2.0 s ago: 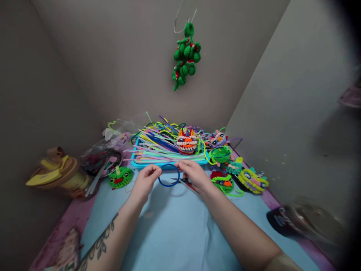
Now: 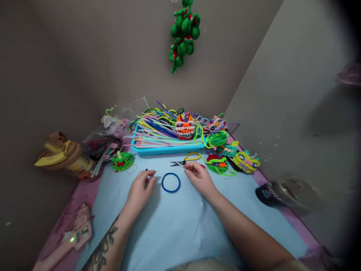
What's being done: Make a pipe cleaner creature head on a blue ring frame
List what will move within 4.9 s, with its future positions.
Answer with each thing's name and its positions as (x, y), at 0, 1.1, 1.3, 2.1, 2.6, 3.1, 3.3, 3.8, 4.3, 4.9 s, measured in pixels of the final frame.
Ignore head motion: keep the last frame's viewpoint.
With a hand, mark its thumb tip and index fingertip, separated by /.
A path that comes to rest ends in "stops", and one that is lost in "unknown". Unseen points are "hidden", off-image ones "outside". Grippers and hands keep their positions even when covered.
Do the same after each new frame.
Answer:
bunch of colorful pipe cleaner scraps: hidden hidden hidden hidden hidden hidden hidden hidden (121, 139) (147, 163)
left hand: (154, 178)/(156, 173) (166, 187)/(166, 174) (152, 177)/(152, 170) (163, 197)/(173, 182) (166, 198)/(174, 187) unknown
right hand: (186, 171)/(184, 168) (178, 184)/(174, 169) (188, 172)/(185, 165) (181, 177)/(176, 176) (177, 135)/(173, 131) (161, 111)/(162, 110) (159, 106)/(157, 104) (152, 104)/(152, 106) (128, 122)/(127, 122) (162, 146)/(163, 146)

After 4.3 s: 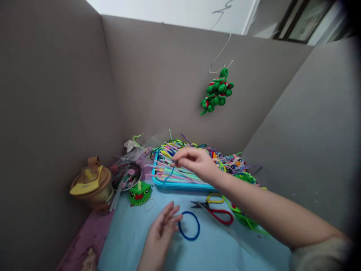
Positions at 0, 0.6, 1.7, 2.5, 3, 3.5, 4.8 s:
orange and white pipe cleaner lion head: (208, 164) (208, 164) (208, 164) (208, 164) (208, 164) (208, 164) (196, 165)
bunch of colorful pipe cleaner scraps: (169, 175) (181, 202) (161, 223) (158, 235) (158, 235) (165, 239) (160, 235)
dark green pipe cleaner: hidden hidden hidden hidden (210, 131) (173, 240) (161, 243)
left hand: (172, 220)/(175, 204) (167, 213)/(166, 216) (157, 207)/(163, 203) (155, 206)/(158, 207) (158, 207)/(161, 205) (164, 210)/(165, 206) (164, 210)/(166, 218)
right hand: (178, 158)/(175, 158) (202, 186)/(201, 186) outside (197, 132)/(193, 134) (216, 92)/(203, 95) unknown

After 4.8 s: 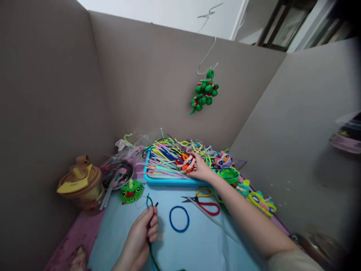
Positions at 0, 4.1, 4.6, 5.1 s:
orange and white pipe cleaner lion head: (187, 163) (159, 164) stops
bunch of colorful pipe cleaner scraps: (151, 230) (152, 226) (154, 225) (168, 209)
dark green pipe cleaner: (151, 237) (153, 235) (167, 255) (181, 228)
left hand: (154, 206)/(156, 213) (156, 209)/(157, 211) (156, 203)/(158, 205) unknown

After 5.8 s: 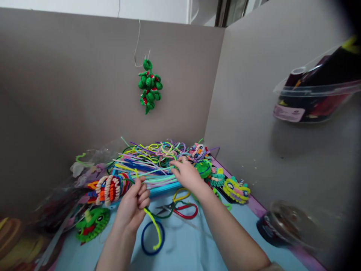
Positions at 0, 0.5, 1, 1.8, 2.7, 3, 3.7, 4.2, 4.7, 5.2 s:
bunch of colorful pipe cleaner scraps: (144, 209) (154, 211) (139, 204) (116, 208) (141, 193) (92, 200) (143, 200) (93, 205) (120, 209) (144, 211)
dark green pipe cleaner: (158, 215) (154, 213) (149, 211) (138, 220) hidden hidden hidden hidden (149, 213) (167, 228)
left hand: (142, 180)/(146, 179) (154, 184)/(159, 180) (132, 180)/(134, 174) (119, 179)/(122, 178) (143, 179)/(146, 179) (90, 178)/(89, 188) (142, 180)/(150, 175) (92, 180)/(91, 191) (130, 180)/(135, 177) (152, 182)/(153, 188)
right hand: (174, 167)/(171, 164) (166, 216)/(162, 220) (174, 235)/(161, 250) (153, 185)/(150, 180) (150, 193)/(143, 197) (154, 200)/(146, 208) (157, 178)/(157, 183) (161, 187)/(164, 191) (186, 154)/(186, 159) (149, 204)/(151, 203)

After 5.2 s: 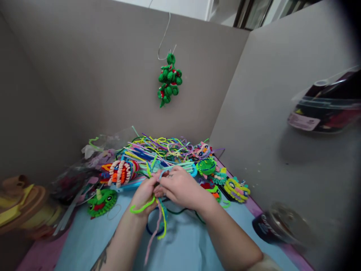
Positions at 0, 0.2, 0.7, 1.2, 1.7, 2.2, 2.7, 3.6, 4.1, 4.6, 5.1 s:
bunch of colorful pipe cleaner scraps: (155, 194) (154, 193) (147, 189) (132, 185) (142, 187) (120, 182) (140, 186) (90, 182) (94, 190) (120, 188) (145, 185)
dark green pipe cleaner: (175, 212) (172, 209) (166, 202) (160, 196) (154, 192) (149, 188) (144, 185) (134, 178) (134, 182) (154, 181) hidden
mint green pipe cleaner: hidden hidden hidden hidden hidden hidden hidden hidden hidden (189, 123) (171, 197)
left hand: (163, 170)/(164, 176) (165, 175)/(163, 171) (158, 175)/(156, 172) (144, 175)/(140, 170) (155, 178)/(152, 172) (132, 170)/(128, 166) (147, 163)/(146, 170) (92, 158)/(98, 167) (114, 168)/(109, 172) (135, 165)/(138, 165) (152, 165)/(152, 170)
right hand: (160, 189)/(161, 188) (164, 196)/(167, 195) (180, 166)/(177, 164) (175, 158)/(175, 159) (162, 175)/(164, 158) (185, 153)/(188, 156) (156, 182)/(158, 184) (170, 152)/(170, 148) (170, 140)/(170, 138) (191, 119)/(195, 118) (165, 177)/(159, 178)

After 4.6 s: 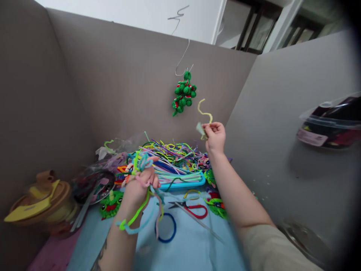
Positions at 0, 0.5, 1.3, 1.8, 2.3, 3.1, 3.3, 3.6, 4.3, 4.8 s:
bunch of colorful pipe cleaner scraps: (142, 187) (159, 187) (97, 179) (100, 179) (108, 179) (105, 181) (111, 179) (106, 180) (101, 181) (94, 183)
mint green pipe cleaner: (201, 131) (183, 202) (186, 244) hidden hidden hidden hidden hidden hidden hidden
left hand: (156, 167)/(157, 166) (167, 168)/(167, 173) (85, 158)/(96, 176) (88, 157)/(95, 180) (109, 155)/(112, 177) (111, 155)/(114, 177) (114, 155)/(117, 176) (111, 156)/(112, 178) (108, 155)/(109, 178) (100, 156)/(101, 179)
right hand: (204, 127)/(208, 126) (177, 181)/(172, 182) (194, 221)/(193, 221) (175, 159)/(174, 156) (194, 194)/(192, 195) (209, 181)/(209, 185) (209, 198)/(210, 200) (211, 207)/(210, 206) (222, 204)/(223, 205) (171, 171)/(172, 166)

